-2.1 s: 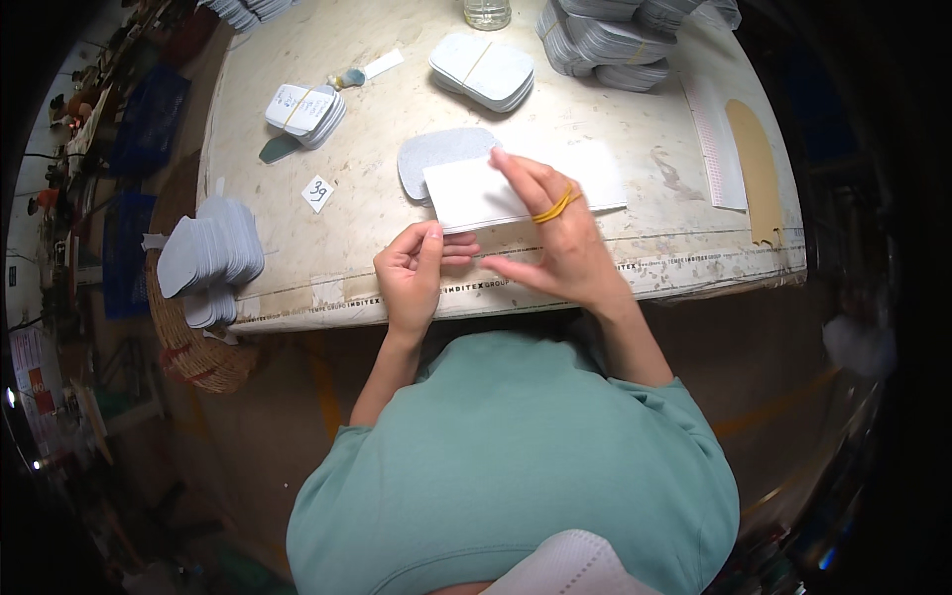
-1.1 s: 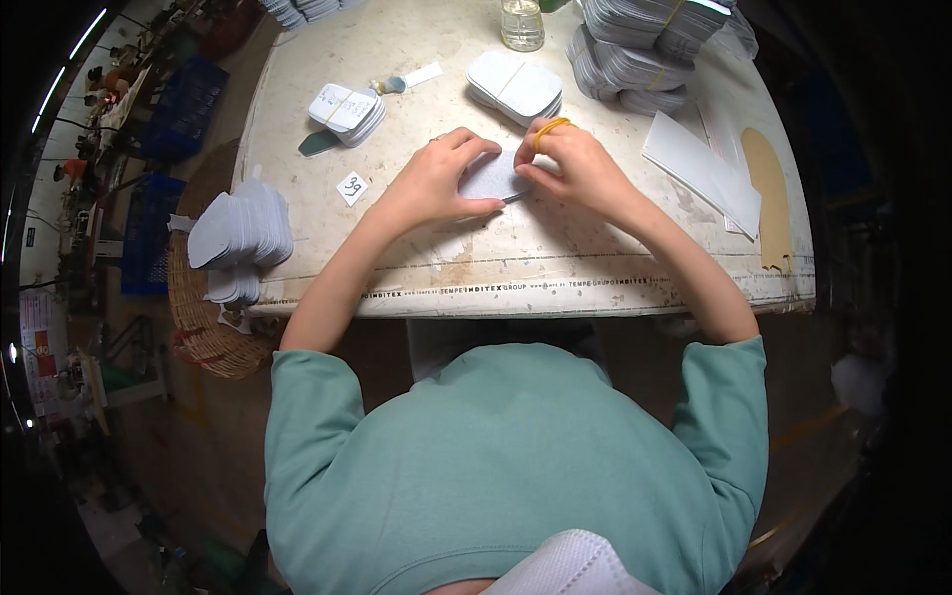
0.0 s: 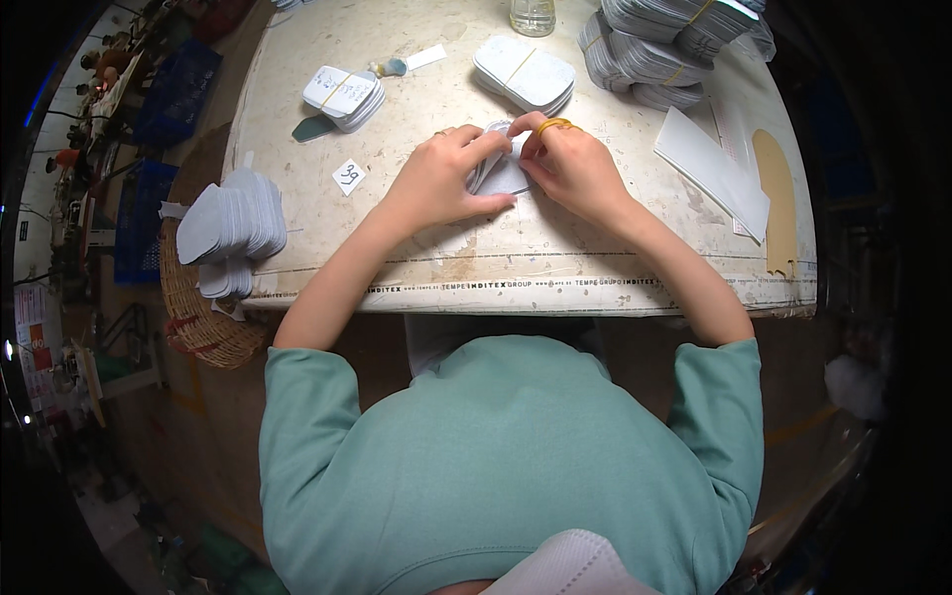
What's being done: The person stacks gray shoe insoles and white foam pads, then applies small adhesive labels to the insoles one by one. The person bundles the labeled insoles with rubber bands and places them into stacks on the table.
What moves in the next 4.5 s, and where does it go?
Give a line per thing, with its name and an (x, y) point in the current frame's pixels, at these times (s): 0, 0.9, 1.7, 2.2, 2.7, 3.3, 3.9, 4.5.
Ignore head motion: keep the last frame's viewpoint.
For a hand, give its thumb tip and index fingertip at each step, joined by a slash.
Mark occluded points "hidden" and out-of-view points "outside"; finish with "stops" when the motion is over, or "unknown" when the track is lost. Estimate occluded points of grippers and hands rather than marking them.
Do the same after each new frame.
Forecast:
thin stack of gray insoles: (498, 167) (489, 161) (479, 149) (473, 141) hidden hidden hidden hidden
rubber-banded bundle of gray insoles: (524, 73) (519, 72) (457, 80) (447, 91) (475, 107) (471, 110) (448, 87) (375, 75)
bunch of yellow rubber bands: (553, 126) (576, 43) (516, 62) (504, 62) (552, 62) (521, 72) (514, 76) (501, 84)
left hand: (499, 182)/(505, 150) (490, 195)/(513, 153) (452, 94)/(447, 83) (465, 119)/(433, 84) (474, 136)/(437, 75) (477, 144)/(437, 85) (392, 114)/(460, 78) (344, 97)/(376, 78)
right hand: (530, 159)/(519, 135) (525, 75)/(539, 44) (470, 60)/(481, 49) (477, 96)/(474, 95) (543, 30)/(522, 33) (524, 51)/(502, 52) (509, 74)/(462, 52) (479, 168)/(430, 122)

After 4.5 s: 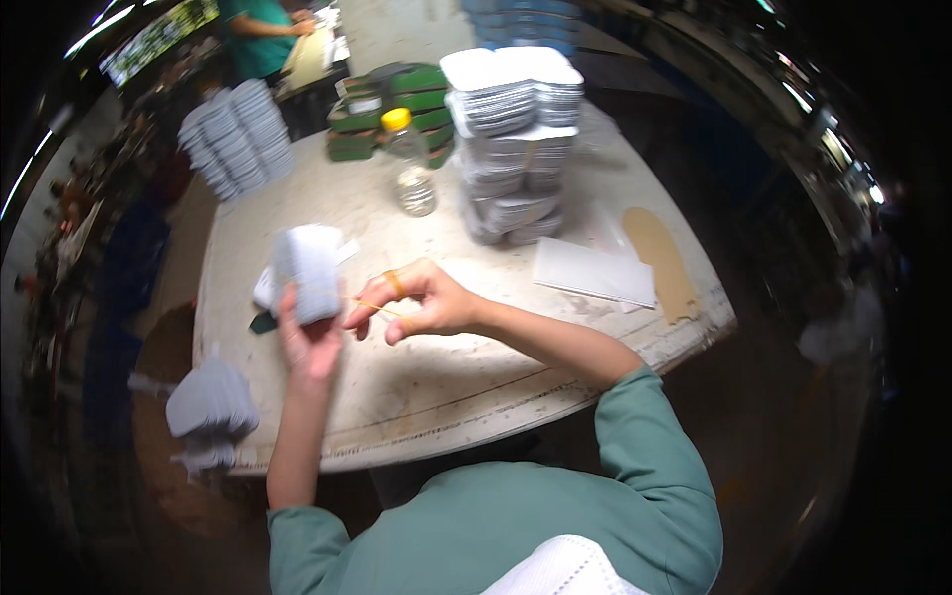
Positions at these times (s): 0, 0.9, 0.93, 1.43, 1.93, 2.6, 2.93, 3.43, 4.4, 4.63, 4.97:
rubber-banded bundle of gray insoles: (308, 274) (366, 296) (369, 298) (394, 265) (425, 290) (426, 291) (426, 291) (428, 290) (436, 227) stops
small white tag marked 39: (299, 364) (299, 364) (299, 364) (299, 364) (302, 365) (304, 347) (313, 285) (318, 248) stops
bunch of yellow rubber bands: (393, 284) (422, 225) (421, 234) (440, 242) (492, 270) (490, 258) (515, 232) (539, 220) (496, 247) (386, 167) (359, 203)
left hand: (288, 298)/(309, 277) (360, 311)/(357, 291) (365, 311)/(360, 291) (293, 330)/(275, 314) (309, 373)/(291, 357) (308, 354)/(297, 327) (316, 301)/(308, 268) (405, 314)/(425, 251) (495, 259)/(495, 245) (391, 187)/(387, 183) (354, 207)/(347, 200)
right hand: (389, 351)/(351, 322) (387, 258)/(384, 232) (390, 263)/(387, 235) (420, 280)/(394, 248) (472, 301)/(452, 283) (486, 283)/(453, 276) (496, 248)/(474, 242) (514, 233)/(494, 234) (500, 230)/(468, 215) (496, 254)/(464, 235) (498, 244)/(472, 242)

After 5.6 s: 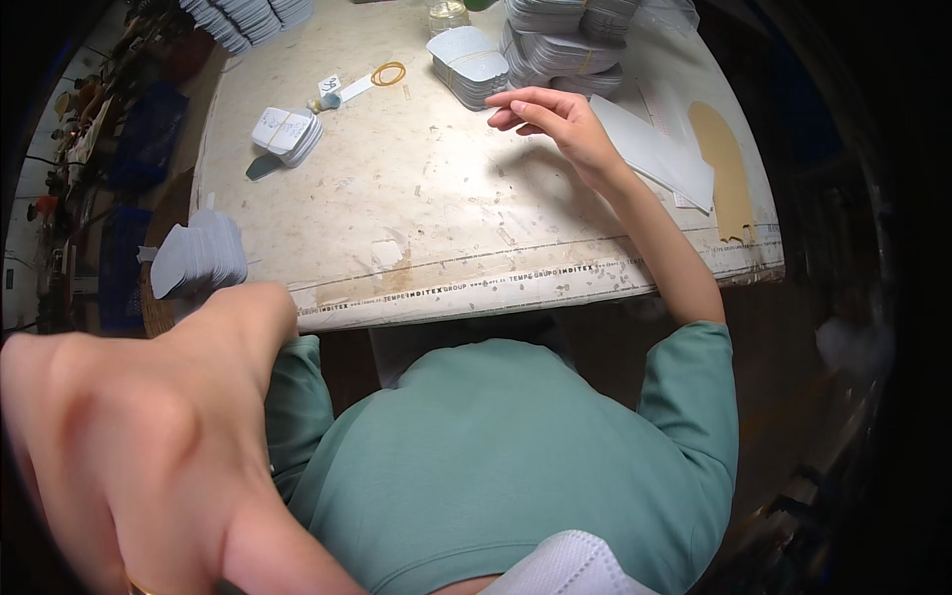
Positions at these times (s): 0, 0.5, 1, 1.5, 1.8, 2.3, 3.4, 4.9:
white label backing sheet: (656, 152) (656, 152) (656, 152) (656, 152) (656, 152) (656, 152) (656, 152) (726, 141)
thick stack of loose gray insoles: (195, 254) (195, 254) (195, 254) (195, 254) (195, 254) (196, 256) (341, 156) (423, 173)
left hand: (111, 581)/(121, 573) (84, 533)/(119, 580) outside (153, 319)/(156, 288) (157, 257)/(159, 234) (193, 265)/(199, 224) (333, 157)/(327, 128) (530, 306)/(537, 287)
right hand: (515, 104)/(489, 103) (516, 102)/(491, 102) (514, 114)/(492, 113) (509, 133)/(490, 132) (505, 136)/(485, 134) (505, 136)/(486, 134) (377, 197)/(367, 130) (735, 133)/(741, 150)

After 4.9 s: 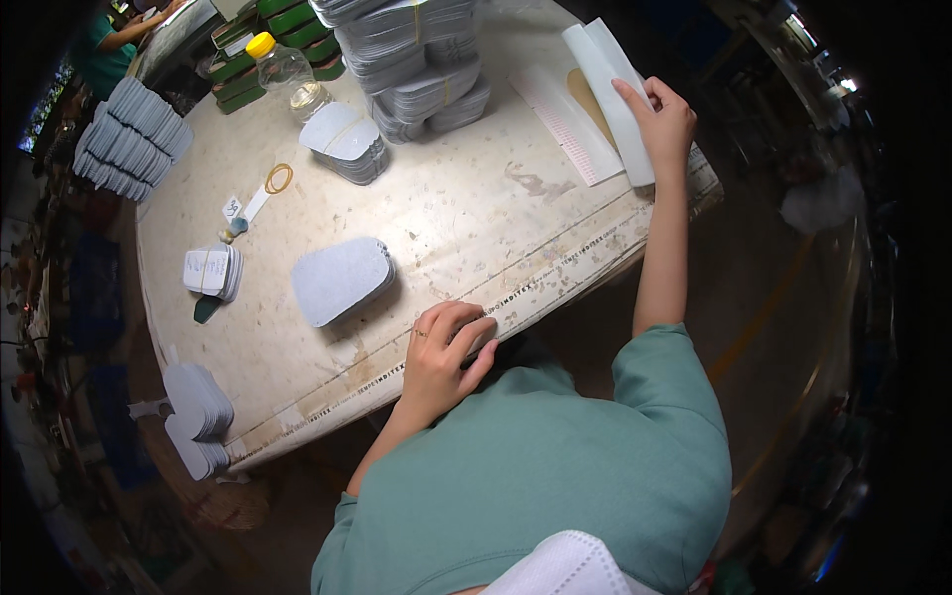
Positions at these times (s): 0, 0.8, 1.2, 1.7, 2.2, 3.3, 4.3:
white label backing sheet: (613, 98) (519, 98) stops
sheet of small pink labels: (568, 126) (568, 126) (594, 147) (636, 99) (339, 362) (309, 382) (314, 365)
left hand: (489, 343)/(487, 324) (484, 344)/(485, 324) (476, 345)/(473, 311) (326, 353)/(346, 312) (409, 354)/(422, 319) (369, 355)/(372, 335) (379, 350)/(377, 329)
right hand: (619, 84)/(631, 97) (573, 98)/(580, 77) (593, 154)/(603, 140) (698, 150)/(707, 139) (410, 298)/(389, 259) (392, 334)/(384, 327) (388, 336)/(357, 311)

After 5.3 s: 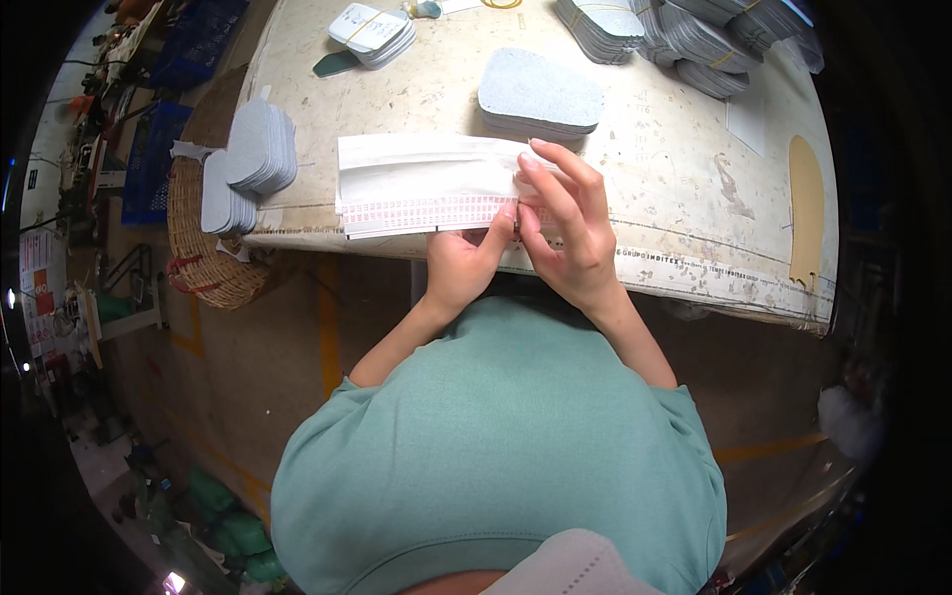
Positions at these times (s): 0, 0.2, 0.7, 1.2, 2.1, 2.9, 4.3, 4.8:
sheet of small pink labels: (457, 186) (461, 184) (499, 183) stops
left hand: (506, 212)/(508, 193) (509, 214)/(512, 195) (531, 273)/(555, 255) (544, 125)/(564, 69) (537, 103)/(559, 69) (548, 126)/(562, 77) (546, 111)/(562, 73) (547, 110)/(563, 83)
right hand: (530, 207)/(519, 157) (532, 207)/(553, 130) (632, 133)/(628, 125) (592, 92)/(599, 91) (593, 98)/(588, 62) (613, 77)/(610, 46) (617, 72)/(617, 35) (595, 100)/(571, 22)

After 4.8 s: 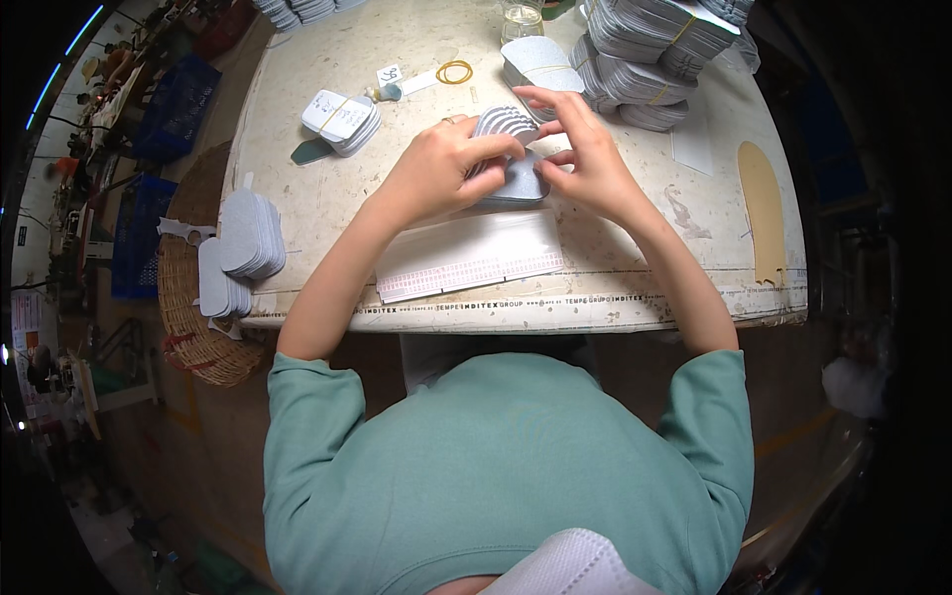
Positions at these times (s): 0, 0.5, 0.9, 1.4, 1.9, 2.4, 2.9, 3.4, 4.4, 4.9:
thick stack of loose gray insoles: (501, 167) (504, 167) (515, 170) (520, 169) (507, 169) (503, 177) (488, 181) stops
small stack of labeled gray insoles: hidden hidden hidden hidden hidden hidden (522, 142) (635, 169) (624, 176) (624, 176)
sheet of small pink labels: (469, 256) (469, 256) (469, 256) (469, 256) (469, 256) (469, 256) (469, 256) (469, 256) (445, 232) (436, 236)
left hand: (504, 181)/(515, 153) (504, 191)/(510, 158) (500, 195)/(534, 175) (513, 202)/(535, 172) (503, 181)/(520, 148) (497, 183)/(510, 132) (459, 135)/(468, 91) (510, 335)/(526, 327) (457, 254)/(482, 249) (470, 262)/(477, 244)
right hand: (546, 163)/(516, 93) (563, 146)/(553, 99) (546, 167)/(551, 141) (561, 152)/(565, 113) (545, 166)/(541, 121) (552, 130)/(539, 113) (559, 135)/(542, 108) (646, 170)/(651, 148) (554, 202)/(551, 179) (495, 253)/(497, 238)

